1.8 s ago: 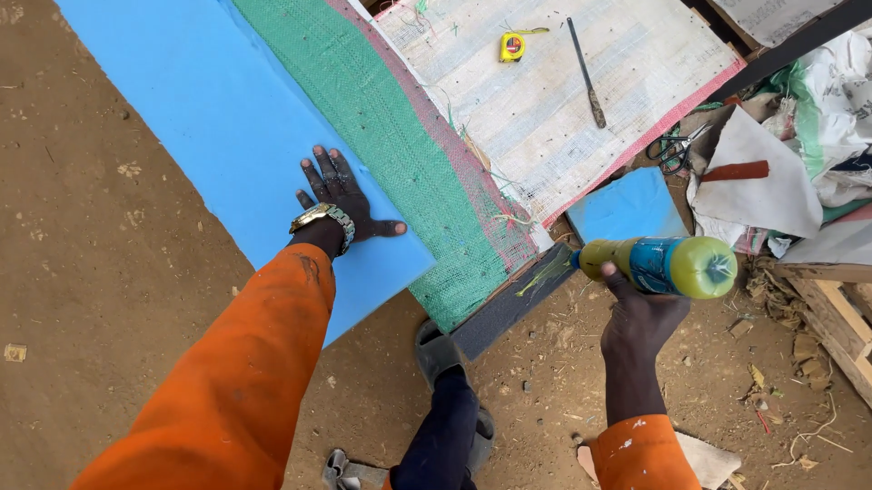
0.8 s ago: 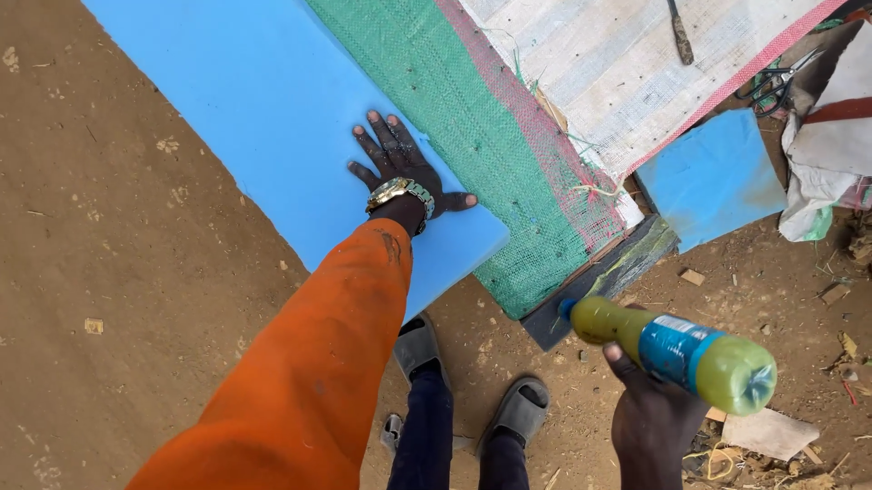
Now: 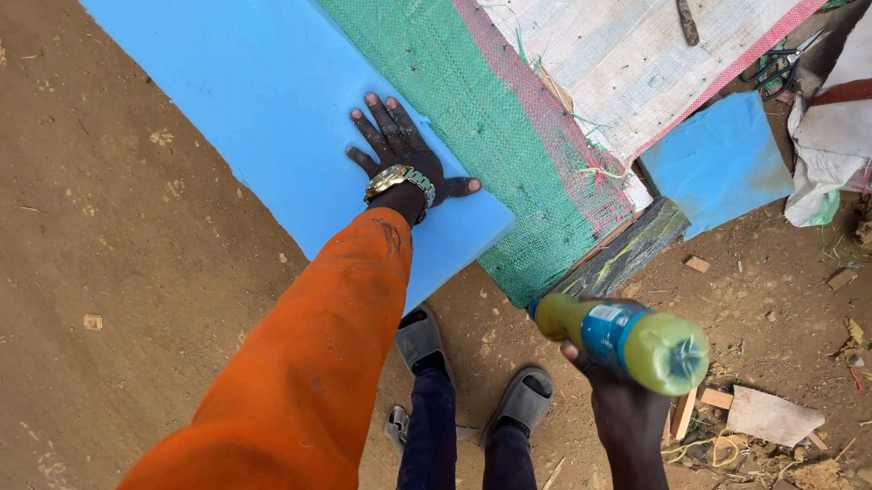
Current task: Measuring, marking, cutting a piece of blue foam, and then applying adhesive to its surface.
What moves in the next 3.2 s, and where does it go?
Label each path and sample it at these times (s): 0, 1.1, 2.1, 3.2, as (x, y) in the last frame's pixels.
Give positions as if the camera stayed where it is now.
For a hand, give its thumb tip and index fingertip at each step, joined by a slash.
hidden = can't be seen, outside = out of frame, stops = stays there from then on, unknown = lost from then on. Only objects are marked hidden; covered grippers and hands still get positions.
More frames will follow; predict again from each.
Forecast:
large blue foam sheet: (245, 82) (242, 70) (228, 55) (230, 61)
plastic bottle of yellow glue with blue label: (616, 336) (674, 147) (695, 225) (607, 279)
left hand: (484, 186)/(391, 100) (484, 186)/(394, 99) (489, 181)/(392, 102) (433, 176)/(386, 109)
right hand: (567, 348)/(611, 308) (605, 154)/(676, 128) (625, 221)/(702, 205) (559, 287)/(621, 261)

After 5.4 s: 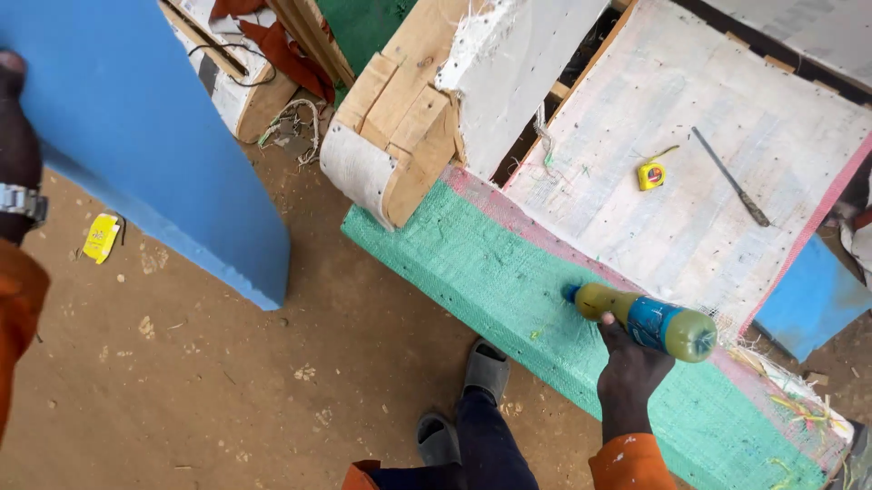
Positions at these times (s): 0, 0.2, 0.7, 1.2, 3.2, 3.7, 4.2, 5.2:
large blue foam sheet: hidden (320, 30) outside outside hidden hidden outside outside
plastic bottle of yellow glue with blue label: (643, 320) (616, 263) (493, 176) (570, 209) outside outside (663, 481) (520, 401)
right hand: (609, 313)/(636, 310) (581, 260)/(605, 256) (461, 185)/(495, 179) (532, 202)/(572, 209) outside (739, 470)/outside (640, 454)/(658, 463) (508, 373)/(528, 397)

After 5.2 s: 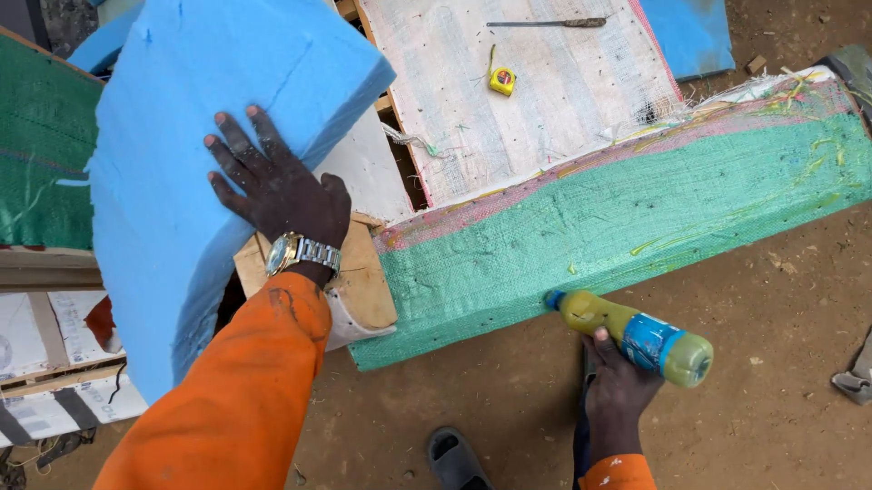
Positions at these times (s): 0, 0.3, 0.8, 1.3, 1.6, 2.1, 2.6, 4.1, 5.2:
large blue foam sheet: (198, 143) (189, 176) (176, 175) (182, 176) (191, 168) (198, 162) (191, 158) (213, 103) (235, 67)
plastic bottle of yellow glue with blue label: (634, 335) (472, 363) (413, 382) (360, 411) (486, 329) (561, 278) (505, 284) (749, 145) (776, 119)
left hand: (325, 186)/(247, 110) (326, 185)/(248, 118) (313, 188)/(246, 120) (319, 188)/(252, 117) (318, 189)/(251, 116) (320, 190)/(251, 113) (319, 188)/(252, 111) (311, 176)/(295, 90) (318, 169)/(305, 87)
right hand: (600, 327)/(634, 323) (442, 371)/(489, 351) (384, 390)/(426, 369) (351, 405)/(359, 379) (458, 336)/(509, 322) (572, 276)/(591, 268) (475, 293)/(515, 274) (704, 153)/(751, 137) (733, 131)/(763, 118)

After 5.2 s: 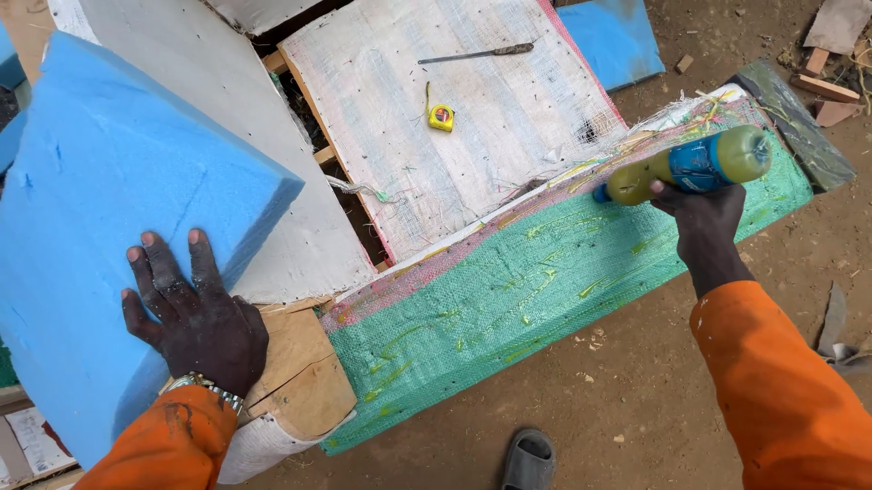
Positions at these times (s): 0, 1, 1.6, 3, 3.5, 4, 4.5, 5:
large blue foam sheet: (109, 231) (48, 295) outside (39, 303) (14, 310) (73, 304) outside hidden
plastic bottle of yellow glue with blue label: (685, 166) (363, 335) (415, 432) (397, 340) (343, 381) outside hidden hidden
left hand: (229, 299)/(191, 234) (197, 294)/(158, 243) (145, 311)/(106, 263) (197, 311)/(149, 247) (203, 312)/(134, 246) (93, 211)/outside outside unknown
right hand: (648, 181)/(674, 164) (333, 355)/(368, 333) (381, 436)/(414, 418) (383, 348)/(398, 328) (340, 410)/(364, 355) outside/(193, 485) unknown

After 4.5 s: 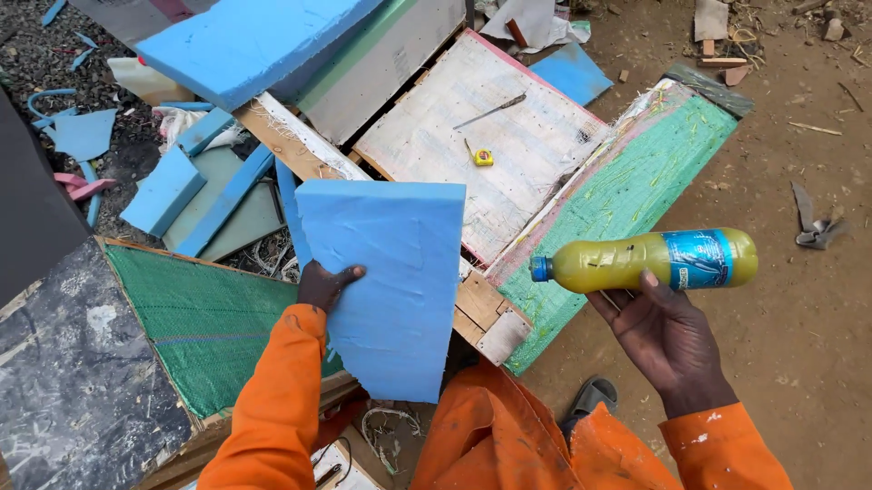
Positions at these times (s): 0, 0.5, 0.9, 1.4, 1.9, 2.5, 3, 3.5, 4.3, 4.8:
large blue foam sheet: (384, 286) (463, 319) (532, 348) (615, 360) (600, 357) (633, 365) (618, 357) (611, 364) (658, 327) (656, 324)
plastic bottle of yellow glue with blue label: (647, 261) (790, 266) outside outside outside outside outside outside outside outside
left hand: (361, 269)/(342, 263) (433, 301)/(398, 261) (499, 312)/(438, 291) (647, 299)/(556, 270) (638, 292)/(549, 275) (672, 308)/(579, 272) (640, 305)/(554, 266) (641, 307)/(552, 267) (672, 259)/(559, 210) (670, 253)/(561, 205)
right hand: (643, 276)/(640, 246) (731, 303)/(757, 250) outside (825, 263)/outside (845, 292)/outside outside outside outside (836, 375)/outside outside

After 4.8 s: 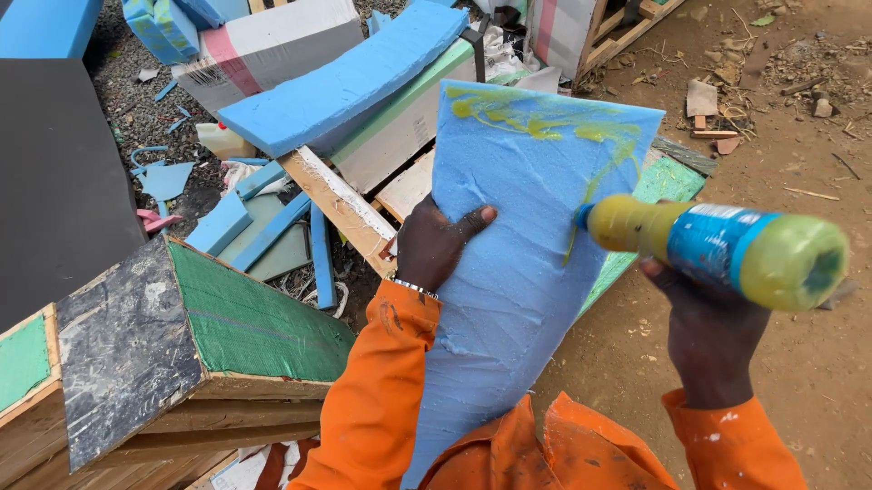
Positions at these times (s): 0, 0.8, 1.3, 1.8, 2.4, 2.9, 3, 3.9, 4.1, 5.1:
large blue foam sheet: (511, 272) (482, 253) (495, 269) (491, 286) (490, 278) (514, 253) (515, 257) (491, 282) (497, 279) (556, 235)
plastic bottle of yellow glue with blue label: (708, 242) (641, 291) (641, 241) (553, 224) (541, 251) (722, 113) (699, 144) (633, 244) (685, 212) (641, 282)
left hand: (495, 210)/(457, 196) (470, 181)/(445, 186) (489, 191)/(463, 193) (463, 210)/(450, 200) (460, 343)/(440, 313) (457, 341)/(444, 308) (456, 342)/(439, 318) (468, 317)/(444, 288) (467, 322)/(443, 289) (515, 301)/(477, 285)
right hand: (643, 263)/(690, 221) (596, 307)/(627, 273) (590, 256)/(636, 225) (513, 245)/(548, 216) (513, 268)/(544, 240) (670, 122)/(737, 94) (651, 155)/(705, 130) (591, 264)/(634, 233) (627, 230)/(683, 197) (577, 291)/(629, 250)

